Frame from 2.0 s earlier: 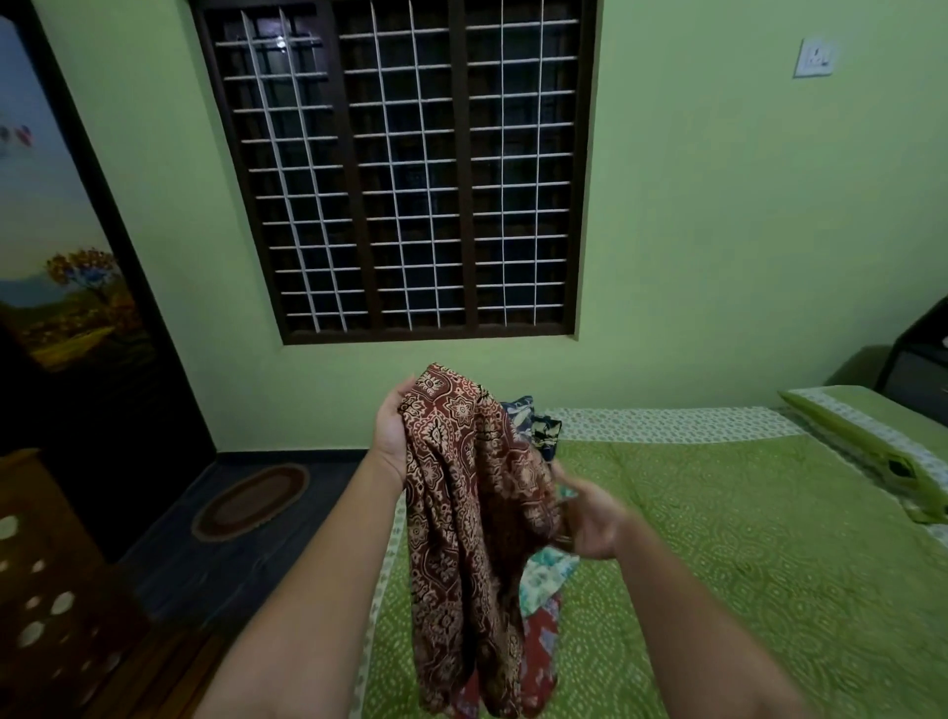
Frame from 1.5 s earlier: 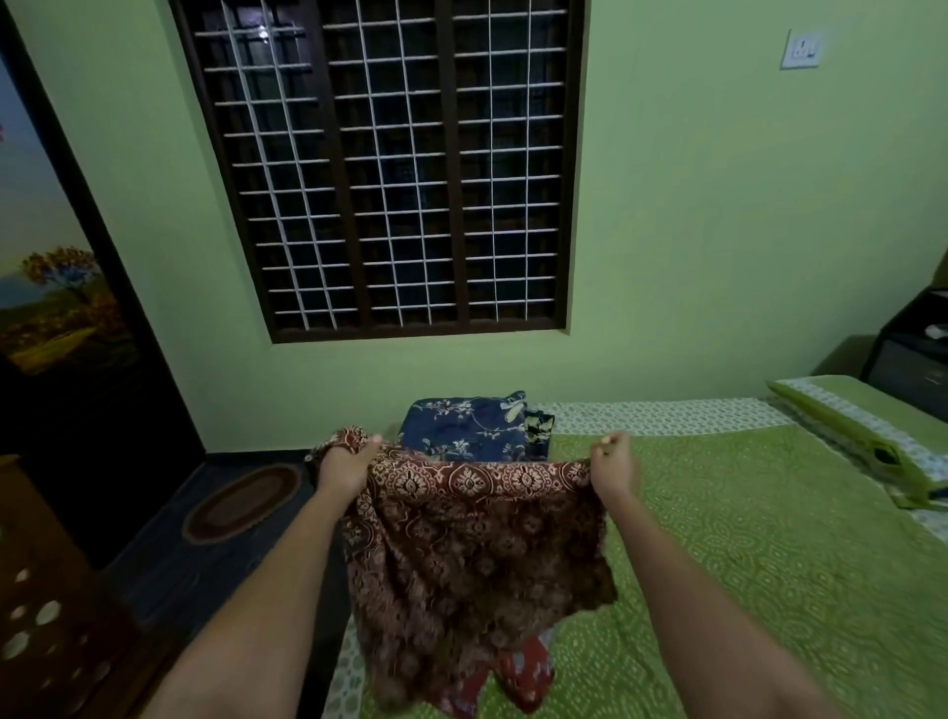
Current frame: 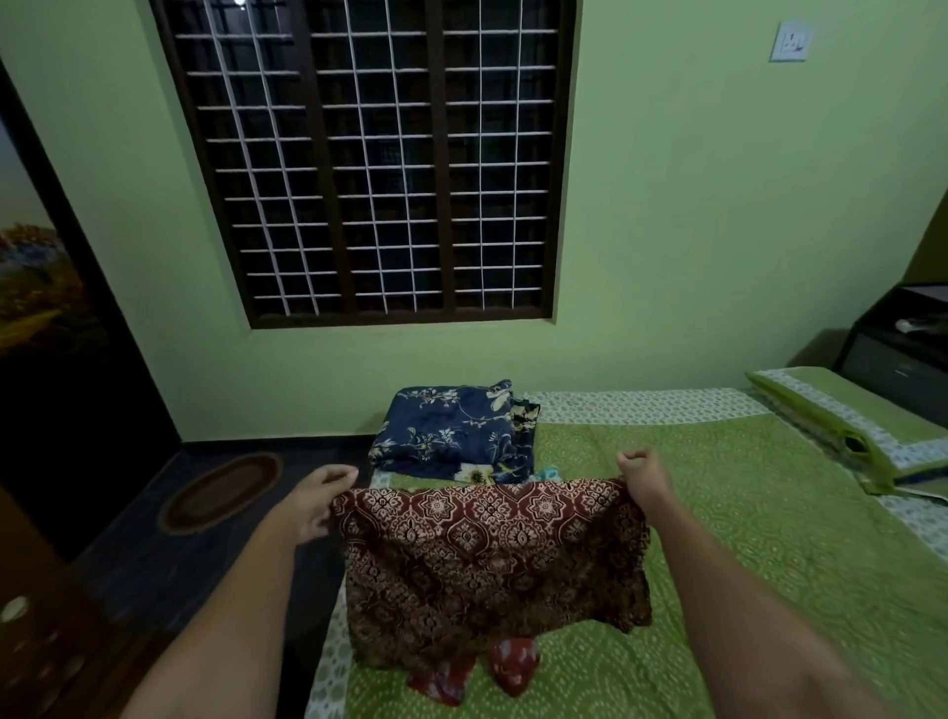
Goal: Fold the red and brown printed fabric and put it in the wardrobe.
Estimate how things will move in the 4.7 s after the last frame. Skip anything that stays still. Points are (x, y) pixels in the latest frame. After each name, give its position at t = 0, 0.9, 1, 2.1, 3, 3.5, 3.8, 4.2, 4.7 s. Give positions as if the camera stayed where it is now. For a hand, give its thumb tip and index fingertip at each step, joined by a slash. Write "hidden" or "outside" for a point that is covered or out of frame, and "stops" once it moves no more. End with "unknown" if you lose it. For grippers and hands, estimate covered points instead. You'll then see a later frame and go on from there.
red and brown printed fabric: (489, 563) (477, 508) (484, 478) (521, 380) outside outside outside hidden hidden
left hand: (362, 482)/(361, 488) (350, 428)/(344, 430) (337, 389)/(335, 396) (524, 230)/(520, 225) outside unknown
right hand: (614, 459)/(613, 469) (616, 422)/(633, 428) (634, 375)/(637, 381) (525, 256)/(539, 280) outside unknown

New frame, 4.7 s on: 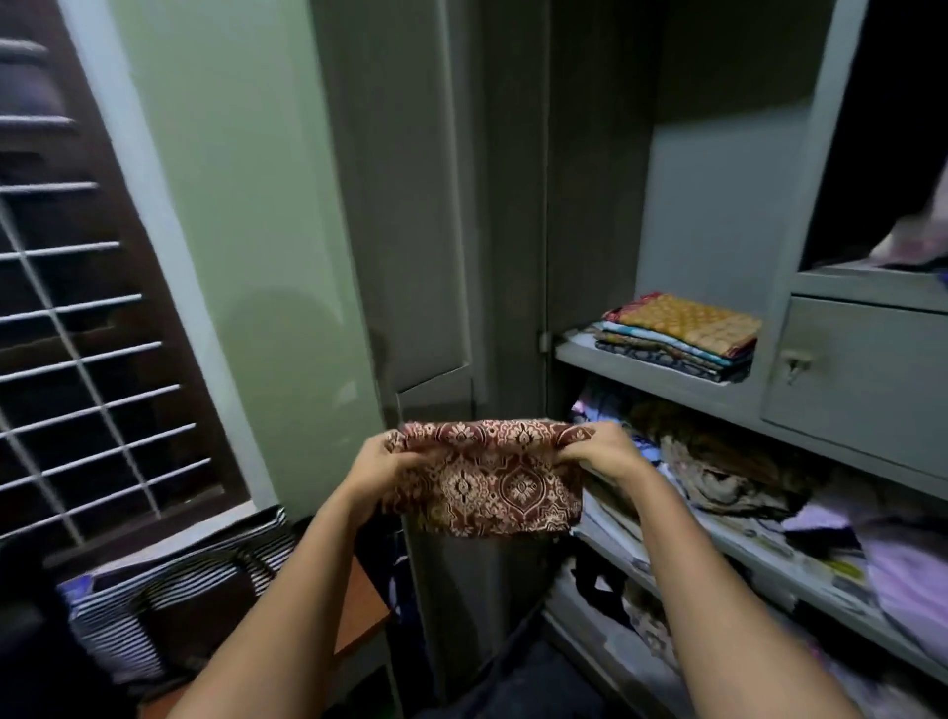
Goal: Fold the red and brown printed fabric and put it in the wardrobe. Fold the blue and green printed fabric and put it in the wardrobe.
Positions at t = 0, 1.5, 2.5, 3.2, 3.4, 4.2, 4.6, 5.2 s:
red and brown printed fabric: (486, 476) (671, 313) (594, 292) (594, 292) hidden hidden hidden hidden
left hand: (442, 461)/(440, 448) (693, 310)/(687, 296) (674, 280)/(677, 284) (776, 514)/(844, 567) outside unknown
right hand: (545, 463)/(553, 455) (697, 313)/(729, 308) (721, 293)/(741, 314) outside unknown

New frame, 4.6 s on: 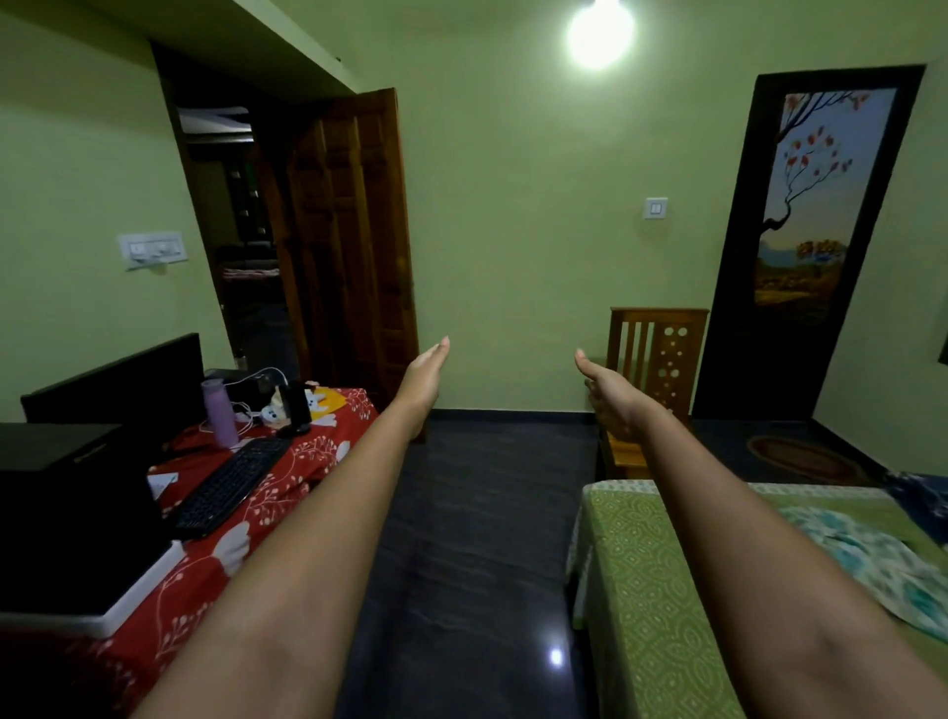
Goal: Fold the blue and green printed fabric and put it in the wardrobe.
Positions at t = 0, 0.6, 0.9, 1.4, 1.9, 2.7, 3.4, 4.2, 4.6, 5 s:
blue and green floral shirt: (874, 560) (874, 560) (874, 560) (874, 560) (874, 560) (874, 560) (860, 564) (817, 434) (868, 372) (848, 369)
left hand: (448, 340)/(442, 344) (501, 270)/(494, 277) (519, 265)/(515, 271) (612, 243)/(617, 250) (732, 273)/(744, 283) (799, 476)/(802, 484) (820, 528)/(822, 531) (836, 346)/(837, 353) (842, 237)/(857, 237) (836, 233)/(830, 230)
right hand: (571, 352)/(580, 363) (571, 274)/(580, 284) (582, 276)/(591, 286) (664, 273)/(680, 282) (785, 306)/(816, 326) (821, 512)/(825, 524) (818, 554)/(815, 555) (814, 380)/(840, 385) (898, 309)/(905, 312) (918, 288)/(921, 290)

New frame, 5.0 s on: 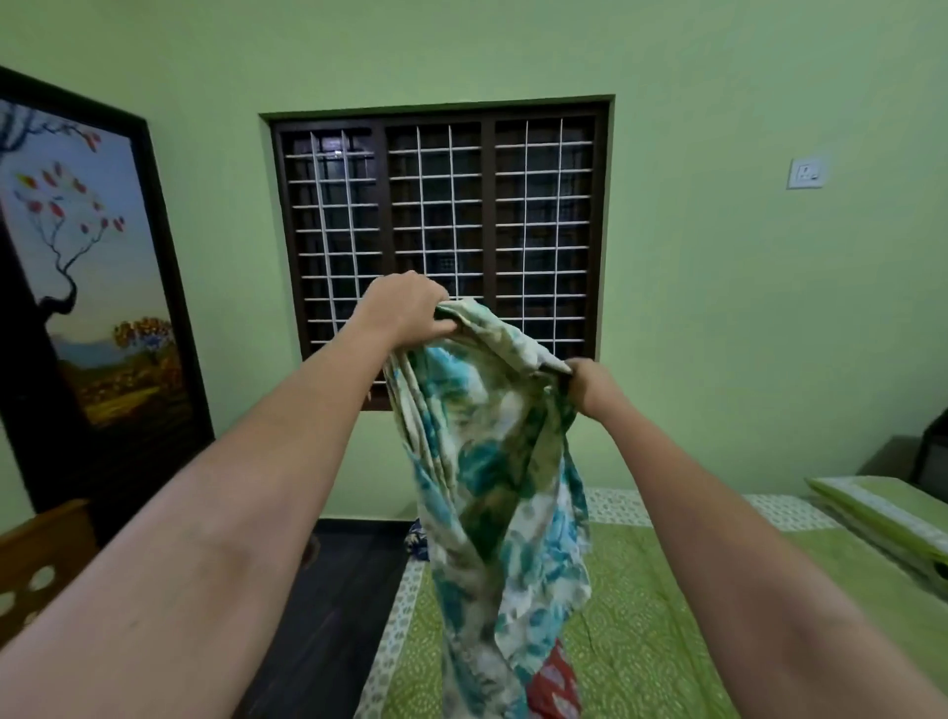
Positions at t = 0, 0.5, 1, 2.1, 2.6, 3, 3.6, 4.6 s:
blue and green floral shirt: (496, 504) (475, 518) (473, 455) (503, 558) (483, 518) (484, 527) (449, 528) (387, 577)
left hand: (467, 323)/(435, 319) (497, 325)/(491, 321) (498, 512)/(421, 482) (513, 418)/(529, 429) (460, 439)/(458, 476) (459, 436)/(485, 476) (464, 446)/(508, 459) (477, 534)/(457, 556)
right hand: (573, 382)/(556, 381) (469, 370)/(474, 358) (528, 309)/(525, 306) (560, 479)/(518, 527) (556, 410)/(515, 416) (556, 410)/(502, 434) (510, 475)/(529, 481) (497, 530)/(508, 540)

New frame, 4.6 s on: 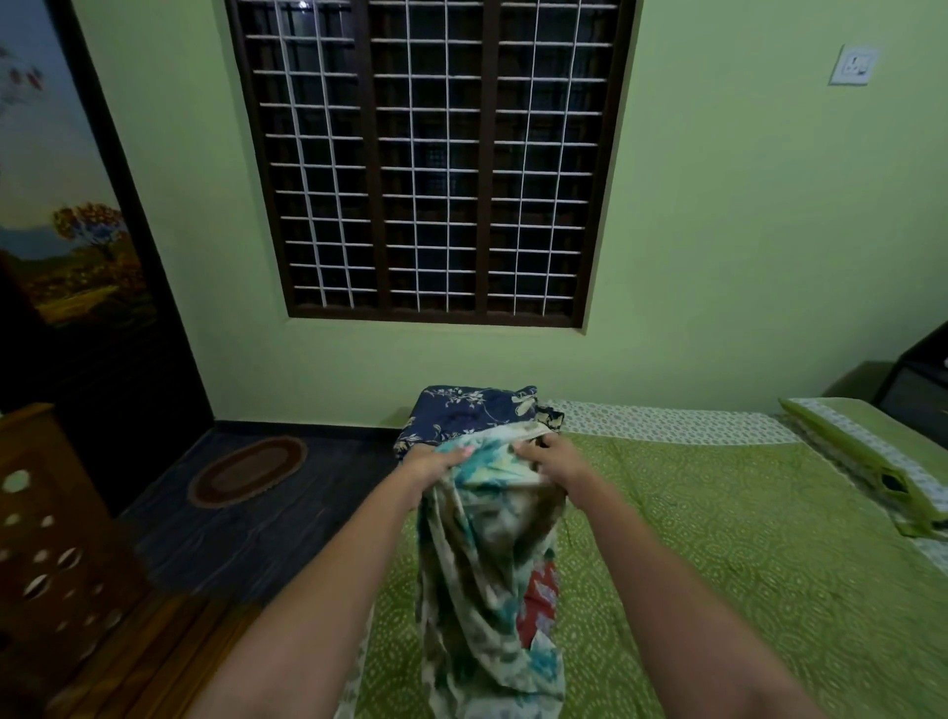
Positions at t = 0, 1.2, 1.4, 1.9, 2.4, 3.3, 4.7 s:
blue and green floral shirt: (489, 563) (479, 527) (484, 534) (493, 545) (499, 521) (574, 423) outside
left hand: (485, 450)/(459, 468) (346, 387)/(341, 415) (350, 383)/(345, 410) (373, 428)/(372, 428) (361, 387)/(346, 402) (559, 223)/(568, 202) (769, 479)/(757, 468)
right hand: (505, 446)/(514, 455) (627, 407)/(618, 425) (635, 408)/(624, 429) (627, 439)/(623, 439) (650, 388)/(658, 388) (545, 225)/(551, 214) outside

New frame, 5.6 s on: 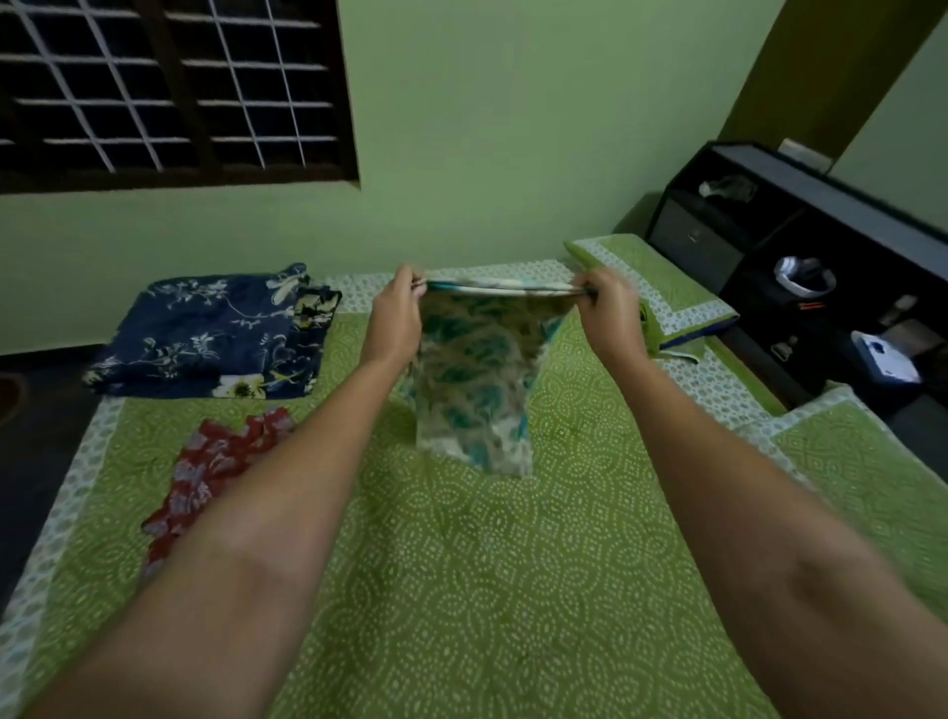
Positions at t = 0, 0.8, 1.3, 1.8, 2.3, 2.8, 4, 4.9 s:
blue and green floral shirt: (481, 371) (482, 497) (485, 521) (496, 611) (492, 604) (491, 603) (473, 593) (485, 596)
left hand: (415, 288)/(419, 287) (434, 627)/(424, 610) (459, 676)/(456, 666) (414, 623)/(410, 618) (420, 529)/(413, 532) (404, 561)/(396, 558) (366, 574)/(373, 558) (364, 617)/(374, 587)
right hand: (586, 296)/(577, 291) (530, 629)/(539, 618) (542, 667)/(547, 669) (551, 626)/(558, 617) (501, 561)/(505, 554) (491, 574)/(500, 566) (387, 614)/(385, 583) (421, 568)/(439, 567)

